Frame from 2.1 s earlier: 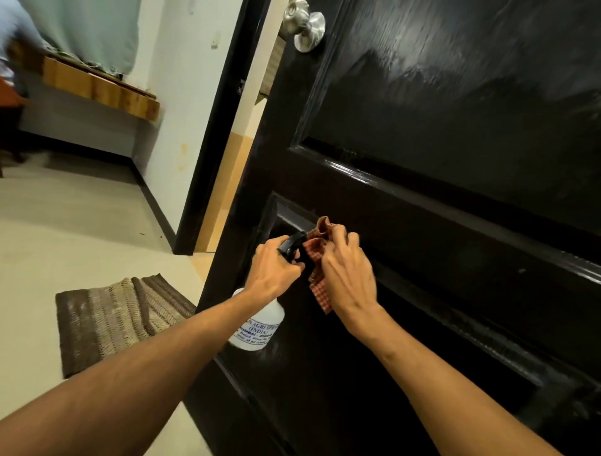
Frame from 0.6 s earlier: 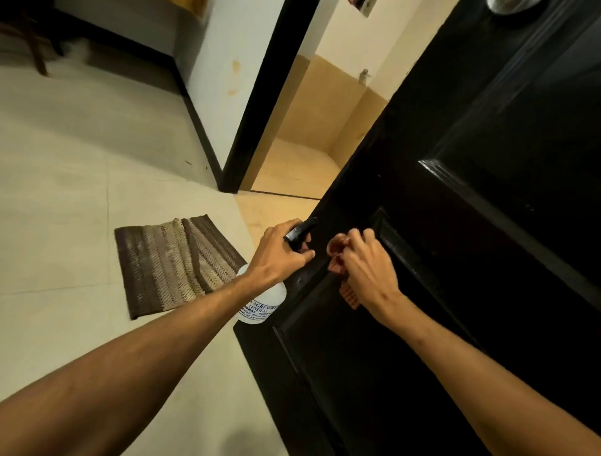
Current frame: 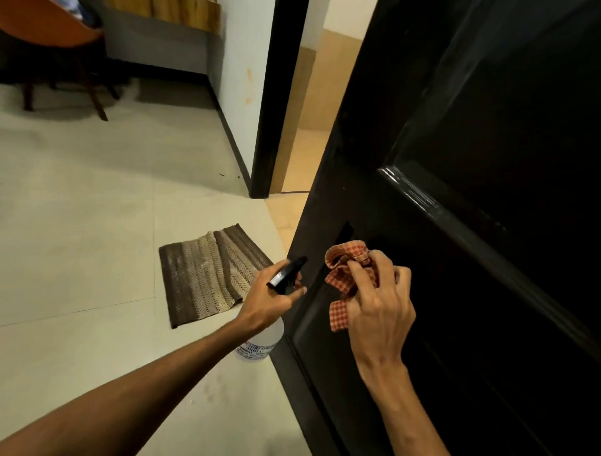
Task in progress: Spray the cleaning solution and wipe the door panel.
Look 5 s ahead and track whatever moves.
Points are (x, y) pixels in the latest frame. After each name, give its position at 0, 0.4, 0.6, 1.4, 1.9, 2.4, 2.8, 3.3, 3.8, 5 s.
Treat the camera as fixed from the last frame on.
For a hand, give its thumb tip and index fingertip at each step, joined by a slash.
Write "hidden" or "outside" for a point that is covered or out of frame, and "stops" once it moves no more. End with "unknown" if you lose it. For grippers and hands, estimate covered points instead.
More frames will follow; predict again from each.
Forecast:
white spray bottle with black trigger: (268, 318) (274, 319) (264, 309) (271, 293) (235, 289) (240, 313) (255, 333) (250, 356) (237, 350) (227, 360)
red checkered cloth: (346, 277) (356, 288) (350, 285) (351, 269) (293, 260) (328, 271) (354, 257) (319, 302) (304, 295) (279, 356)
left hand: (305, 291)/(300, 281) (310, 293)/(307, 279) (302, 288)/(299, 279) (306, 263)/(298, 260) (271, 263)/(265, 255) (275, 289)/(270, 282) (293, 310)/(287, 304) (286, 339)/(285, 324) (270, 333)/(265, 325) (258, 341)/(257, 331)
right hand: (367, 290)/(359, 265) (380, 292)/(374, 280) (370, 283)/(365, 273) (369, 273)/(365, 254) (303, 281)/(301, 256) (325, 278)/(340, 258) (360, 258)/(372, 247) (328, 309)/(334, 290) (312, 307)/(318, 288) (286, 363)/(290, 350)

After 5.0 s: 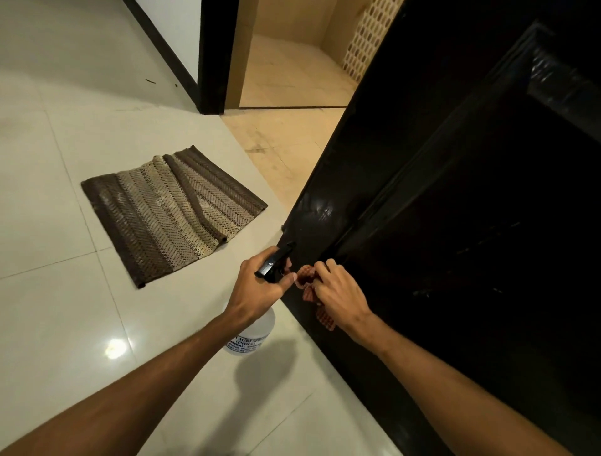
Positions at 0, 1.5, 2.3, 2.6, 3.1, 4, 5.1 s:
white spray bottle with black trigger: (255, 308) (456, 347) outside outside outside outside outside
red checkered cloth: (312, 291) outside outside outside outside outside outside
left hand: (295, 275)/(291, 263) (551, 308)/(552, 290) outside outside outside outside outside
right hand: (324, 297)/(325, 281) outside outside unknown

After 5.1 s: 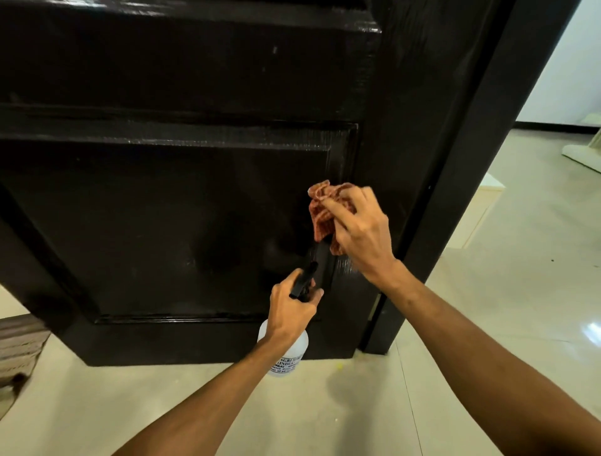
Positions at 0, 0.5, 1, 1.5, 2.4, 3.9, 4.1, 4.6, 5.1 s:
white spray bottle with black trigger: (286, 327) (281, 348) (280, 371) (260, 382) (183, 386) (30, 424) (35, 431) (60, 393) (80, 391)
red checkered cloth: (328, 212) (322, 248) (317, 277) (311, 333) (243, 336) (85, 337) (113, 343) (129, 301) (182, 327)
left hand: (322, 291)/(315, 288) (314, 314)/(303, 308) (307, 339)/(303, 336) (287, 353)/(281, 349) (209, 350)/(204, 347) (59, 377)/(46, 376) (64, 383)/(52, 382) (92, 343)/(80, 338) (111, 341)/(99, 329)
right hand: (340, 209)/(330, 197) (335, 247)/(327, 235) (323, 273)/(321, 267) (323, 342)/(316, 327) (256, 342)/(254, 330) (96, 346)/(81, 326) (123, 355)/(108, 332) (135, 306)/(125, 293) (191, 334)/(177, 320)

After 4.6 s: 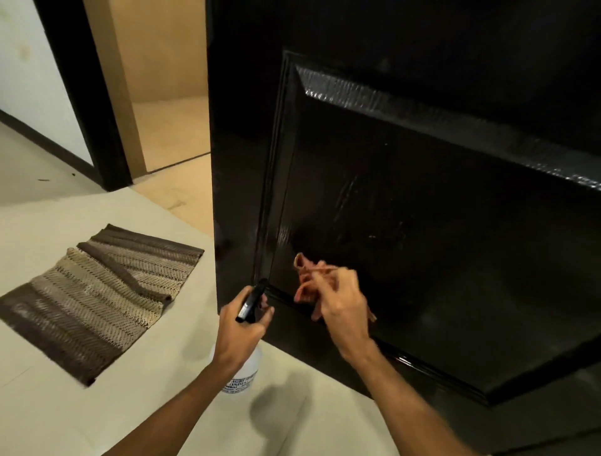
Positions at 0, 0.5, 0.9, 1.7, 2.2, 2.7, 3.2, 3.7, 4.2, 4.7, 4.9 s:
white spray bottle with black trigger: (240, 348) (261, 357) (277, 343) (233, 277) (341, 277) (484, 312) (505, 380) (524, 406) (467, 407) (491, 329) (547, 288)
red checkered cloth: (313, 282) (344, 329) (394, 228) (324, 108) (529, 163) outside outside outside outside outside outside
left hand: (272, 310)/(267, 301) (292, 318)/(290, 302) (306, 304)/(304, 294) (262, 228)/(259, 215) (386, 223)/(387, 212) (553, 257)/(556, 248) (568, 333)/(571, 325) (583, 370)/(582, 360) (518, 356)/(518, 347) (564, 243)/(562, 234) outside
right hand: (316, 290)/(313, 272) (349, 341)/(343, 320) (411, 242)/(406, 212) (361, 138)/(340, 84) (575, 193)/(564, 137) outside outside outside outside outside outside

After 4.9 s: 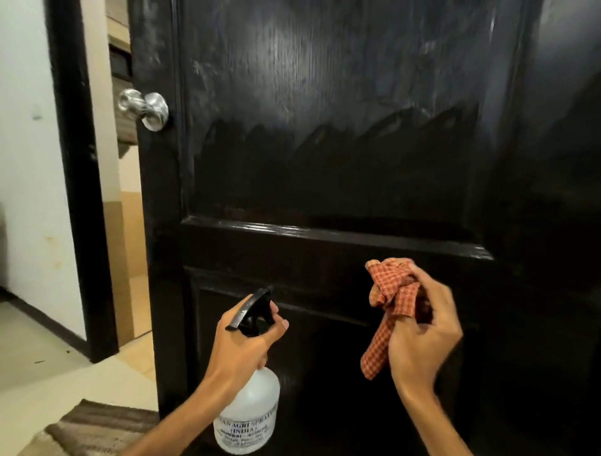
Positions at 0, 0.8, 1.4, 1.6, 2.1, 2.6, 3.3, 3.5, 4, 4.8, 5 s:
white spray bottle with black trigger: (248, 384) (108, 265) (57, 230) (51, 189) (68, 137) (170, 20) outside (261, 3) outside (311, 63) (286, 64)
red checkered cloth: (391, 303) (187, 219) (172, 193) (198, 177) (233, 125) outside outside outside (419, 32) (430, 54) (400, 58)
left hand: (284, 322)/(277, 315) (140, 228)/(133, 220) (102, 207)/(94, 199) (103, 174)/(95, 162) (127, 129)/(121, 118) (218, 12)/(217, 3) outside outside outside (366, 56)/(359, 41) (339, 57)/(331, 45)
right hand: (401, 293)/(412, 266) (178, 239)/(161, 216) (165, 213)/(150, 205) (183, 181)/(180, 190) (232, 142)/(206, 132) outside outside outside (455, 31)/(431, 5) (455, 58)/(453, 35) (419, 60)/(415, 41)

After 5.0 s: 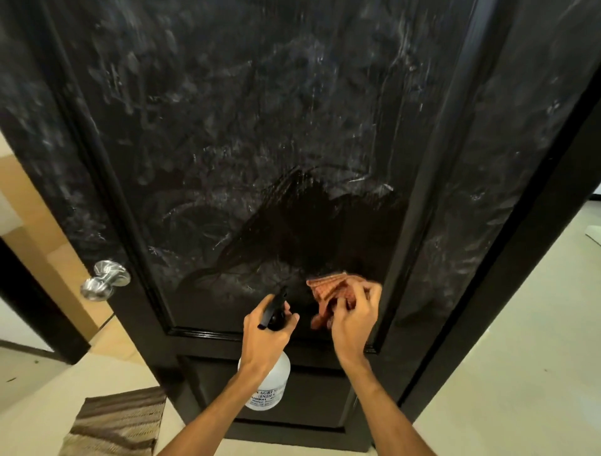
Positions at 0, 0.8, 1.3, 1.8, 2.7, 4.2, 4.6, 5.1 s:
white spray bottle with black trigger: (266, 358) (230, 339) (181, 336) (105, 332) outside outside outside outside
red checkered cloth: (334, 295) (283, 287) (239, 269) (169, 263) outside hidden hidden hidden
left hand: (296, 317)/(289, 312) (255, 297)/(248, 293) (209, 286)/(196, 278) (134, 277)/(118, 265) outside unknown
right hand: (346, 299)/(344, 283) (293, 291)/(281, 282) (253, 276)/(236, 260) (184, 268)/(164, 255) outside unknown

